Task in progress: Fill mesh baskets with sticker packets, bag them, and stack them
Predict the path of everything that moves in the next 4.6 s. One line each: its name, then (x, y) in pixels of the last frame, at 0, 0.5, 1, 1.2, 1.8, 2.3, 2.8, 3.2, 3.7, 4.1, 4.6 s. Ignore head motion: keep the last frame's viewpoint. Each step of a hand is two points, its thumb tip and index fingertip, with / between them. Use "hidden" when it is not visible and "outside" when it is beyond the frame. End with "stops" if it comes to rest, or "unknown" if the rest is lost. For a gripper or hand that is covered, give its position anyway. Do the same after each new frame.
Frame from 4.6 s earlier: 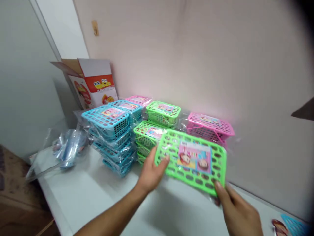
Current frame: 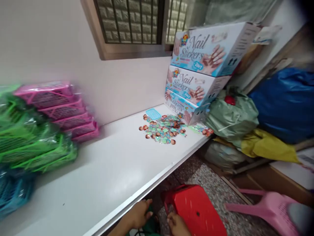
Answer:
cartoon doll sticker packet: hidden hidden (170, 139) (159, 144) (166, 154) (172, 149) (172, 158) (171, 154) (170, 152) (168, 146) (170, 141)
left hand: (151, 215)/(152, 201) (145, 185)/(147, 171) (155, 161)/(151, 154) (159, 156)/(153, 150) (165, 157)/(162, 155) (169, 154)/(167, 154) (165, 157)/(163, 160) (166, 154)/(164, 158) (174, 156)/(166, 150) (172, 149)/(166, 143) (165, 158)/(160, 153)
right hand: (168, 222)/(167, 224) (169, 167)/(169, 165) (168, 141)/(170, 135) (160, 146)/(159, 140) (168, 155)/(165, 153) (173, 155)/(173, 154) (168, 149)/(165, 146) (167, 149)/(165, 148) (165, 145)/(162, 142) (169, 129)/(169, 125) (165, 149)/(160, 146)

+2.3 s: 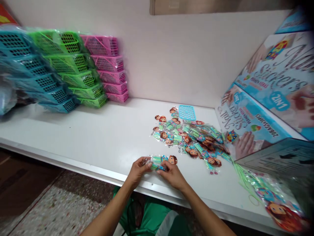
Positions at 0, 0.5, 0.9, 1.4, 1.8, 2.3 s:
cartoon doll sticker packet: (161, 162) (150, 172) (157, 168) (158, 164) (165, 155) (171, 151)
left hand: (151, 163)/(151, 160) (142, 160)/(140, 163) (149, 159)/(145, 162) (160, 174)/(157, 156) (167, 165)/(166, 149) (147, 164)/(145, 152)
right hand: (157, 171)/(160, 170) (161, 158)/(161, 152) (160, 158)/(160, 154) (162, 151)/(162, 145) (189, 138)/(193, 132) (154, 154)/(153, 145)

